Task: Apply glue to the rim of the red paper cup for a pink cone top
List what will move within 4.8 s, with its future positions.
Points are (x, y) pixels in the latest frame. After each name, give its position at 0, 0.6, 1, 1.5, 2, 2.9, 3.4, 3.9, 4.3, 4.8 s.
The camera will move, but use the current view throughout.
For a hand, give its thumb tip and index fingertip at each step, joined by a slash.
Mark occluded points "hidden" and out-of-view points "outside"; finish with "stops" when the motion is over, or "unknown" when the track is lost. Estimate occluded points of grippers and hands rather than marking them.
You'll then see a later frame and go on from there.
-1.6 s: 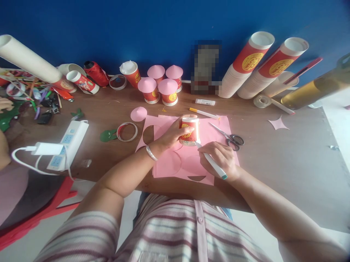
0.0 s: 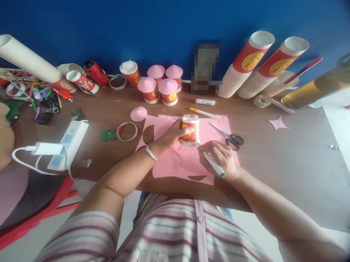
right hand: (203, 150)/(199, 152) (204, 153)/(198, 154) (200, 155)/(196, 158) (199, 156)/(196, 159) (201, 152)/(198, 154) stops

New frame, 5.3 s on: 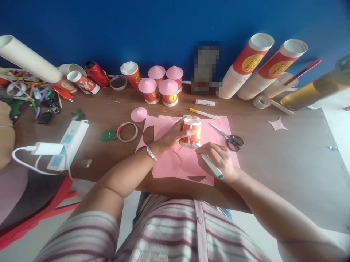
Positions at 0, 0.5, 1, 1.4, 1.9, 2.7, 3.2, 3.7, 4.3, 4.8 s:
left hand: (198, 131)/(200, 122) (199, 131)/(201, 122) (193, 128)/(199, 118) (195, 130)/(200, 121) (196, 130)/(200, 121) (198, 131)/(201, 123) (197, 131)/(201, 123) (198, 131)/(201, 123) (196, 130)/(200, 121) (192, 126)/(198, 117)
right hand: (201, 152)/(197, 153) (202, 153)/(197, 154) (203, 152)/(200, 154) (202, 152)/(199, 154) (201, 152)/(197, 154) (202, 151)/(197, 153) (202, 152)/(197, 153) (202, 153)/(198, 154) (202, 155)/(197, 157) (199, 157)/(195, 160)

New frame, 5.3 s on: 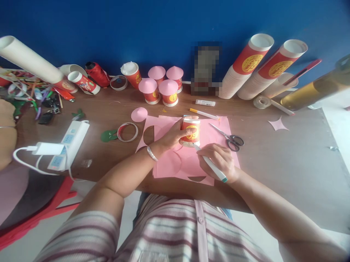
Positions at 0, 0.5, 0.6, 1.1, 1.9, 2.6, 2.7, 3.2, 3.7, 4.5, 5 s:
red paper cup with gold emblem: (190, 132) (191, 132) (191, 132) (191, 132) (190, 130) (189, 131) (189, 131) (189, 129) (191, 124) (190, 128) (190, 128)
white marker pen with teal end: (213, 167) (212, 165) (211, 165) (210, 165) (222, 139) (209, 86) (209, 86) (231, 131) (227, 160) (211, 156) (210, 155)
left hand: (197, 130)/(199, 120) (198, 131)/(199, 120) (198, 132)/(199, 120) (199, 132)/(200, 121) (197, 129)/(198, 122) (194, 129)/(197, 120) (194, 129)/(197, 121) (193, 125)/(195, 118) (189, 121)/(193, 118) (194, 124)/(197, 117) (195, 125)/(197, 117)
right hand: (201, 154)/(198, 155) (201, 152)/(197, 153) (201, 153)/(196, 153) (202, 153)/(197, 154) (216, 136)/(206, 127) (211, 97)/(203, 86) (214, 94)/(204, 84) (219, 122)/(213, 112) (211, 146)/(209, 149) (201, 144)/(199, 147) (203, 144)/(198, 147)

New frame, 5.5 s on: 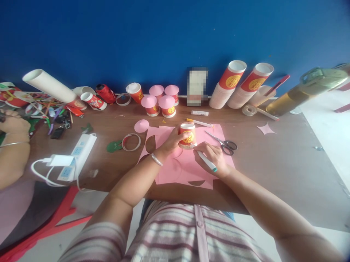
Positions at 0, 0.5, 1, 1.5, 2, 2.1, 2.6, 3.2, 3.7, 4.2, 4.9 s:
right hand: (198, 150)/(195, 151) (199, 151)/(196, 154) (197, 150)/(195, 153) (198, 150)/(195, 153) (198, 149)/(196, 153) (198, 149)/(196, 153) (196, 153)/(194, 156) (195, 153)/(192, 155) (195, 153)/(192, 155) (196, 153)/(193, 156) (196, 156)/(192, 159)

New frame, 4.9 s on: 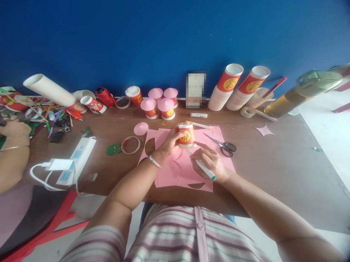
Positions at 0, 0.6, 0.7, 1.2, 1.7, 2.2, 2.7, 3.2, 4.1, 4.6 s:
left hand: (186, 131)/(190, 123) (191, 133)/(192, 130) stops
right hand: (195, 158)/(191, 161) (195, 157)/(192, 159) (196, 155)/(193, 156) (195, 154)/(192, 155) (196, 154)/(193, 156) (196, 154)/(192, 156) (198, 153)/(194, 156) (197, 152)/(193, 154) (197, 152)/(194, 155) (197, 156)/(193, 160)

